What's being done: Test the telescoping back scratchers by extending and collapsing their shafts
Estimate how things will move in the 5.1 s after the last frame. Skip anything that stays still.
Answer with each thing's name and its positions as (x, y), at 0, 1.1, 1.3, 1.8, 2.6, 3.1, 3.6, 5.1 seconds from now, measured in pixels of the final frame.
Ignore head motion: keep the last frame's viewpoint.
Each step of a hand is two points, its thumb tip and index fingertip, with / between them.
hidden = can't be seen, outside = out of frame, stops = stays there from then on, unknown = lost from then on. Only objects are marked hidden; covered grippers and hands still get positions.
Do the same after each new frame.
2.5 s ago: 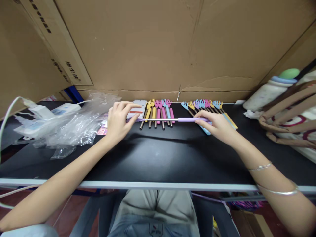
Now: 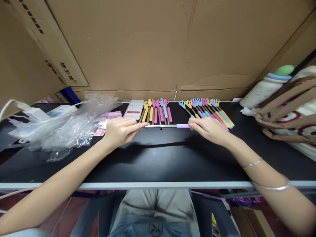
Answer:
left hand: (141, 127)/(147, 124) (146, 129)/(147, 127) (147, 130)/(147, 128) (148, 132)/(147, 129) (149, 132)/(149, 131) (149, 132)/(149, 131) (149, 132)/(148, 131) (155, 126)/(155, 125)
right hand: (189, 124)/(194, 131) (188, 123)/(189, 127) (186, 125)/(188, 128) (185, 128)/(187, 129) (184, 131)/(187, 131) (184, 132)/(187, 131) (183, 131)/(186, 131) (184, 127)/(186, 127)

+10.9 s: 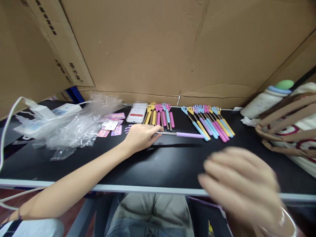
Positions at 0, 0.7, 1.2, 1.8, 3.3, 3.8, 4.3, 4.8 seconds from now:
right hand: (205, 183)/(198, 179) (177, 133)/(176, 131) (177, 134)/(176, 133) (175, 137)/(176, 143) (181, 133)/(182, 135) (180, 133)/(182, 132) (181, 138)/(182, 141) (180, 133)/(184, 134)

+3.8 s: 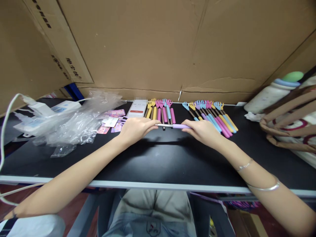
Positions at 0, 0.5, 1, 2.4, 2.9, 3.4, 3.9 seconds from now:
right hand: (182, 129)/(183, 128) (182, 134)/(183, 137) (182, 129)/(185, 130) (180, 135)/(184, 138) (182, 128)/(184, 127) (182, 127)/(182, 127) (181, 132)/(182, 137)

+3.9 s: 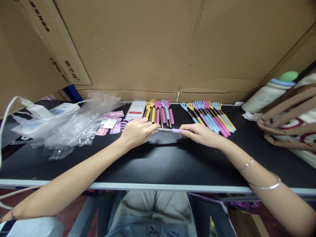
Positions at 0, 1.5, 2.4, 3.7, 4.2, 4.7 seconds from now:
purple telescoping back scratcher: (161, 129) (161, 130) (156, 123) stops
left hand: (158, 129)/(156, 127) (161, 130)/(159, 129) (154, 124)/(152, 123) (154, 125)/(152, 124) (153, 125)/(152, 123) (156, 127)/(153, 125)
right hand: (180, 132)/(181, 138) (177, 133)/(178, 139) (181, 125)/(181, 129) (188, 122)/(186, 128) (185, 124)/(179, 130) (186, 123)/(182, 130)

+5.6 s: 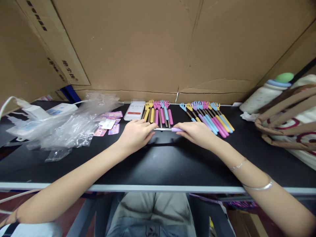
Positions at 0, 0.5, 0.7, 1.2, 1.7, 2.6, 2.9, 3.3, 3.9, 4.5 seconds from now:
purple telescoping back scratcher: (162, 129) (165, 125) (164, 125) (163, 127) (165, 129) (165, 128) (164, 129) (164, 130) (165, 125) (161, 119)
left hand: (152, 131)/(154, 129) (151, 127)/(150, 126) (151, 127)/(151, 125) (151, 126)/(151, 126) (153, 128)/(154, 127) (154, 127)/(154, 126) (153, 127)/(154, 126) (156, 129)/(156, 129) (155, 127)/(151, 125) (125, 117)/(119, 117)
right hand: (176, 133)/(175, 131) (182, 128)/(180, 126) (182, 129)/(179, 127) (180, 131)/(181, 132) (179, 131)/(183, 133) (178, 129)/(181, 131) (177, 131)/(180, 136) (176, 131)/(176, 133) (179, 128)/(182, 131) (206, 125)/(212, 128)

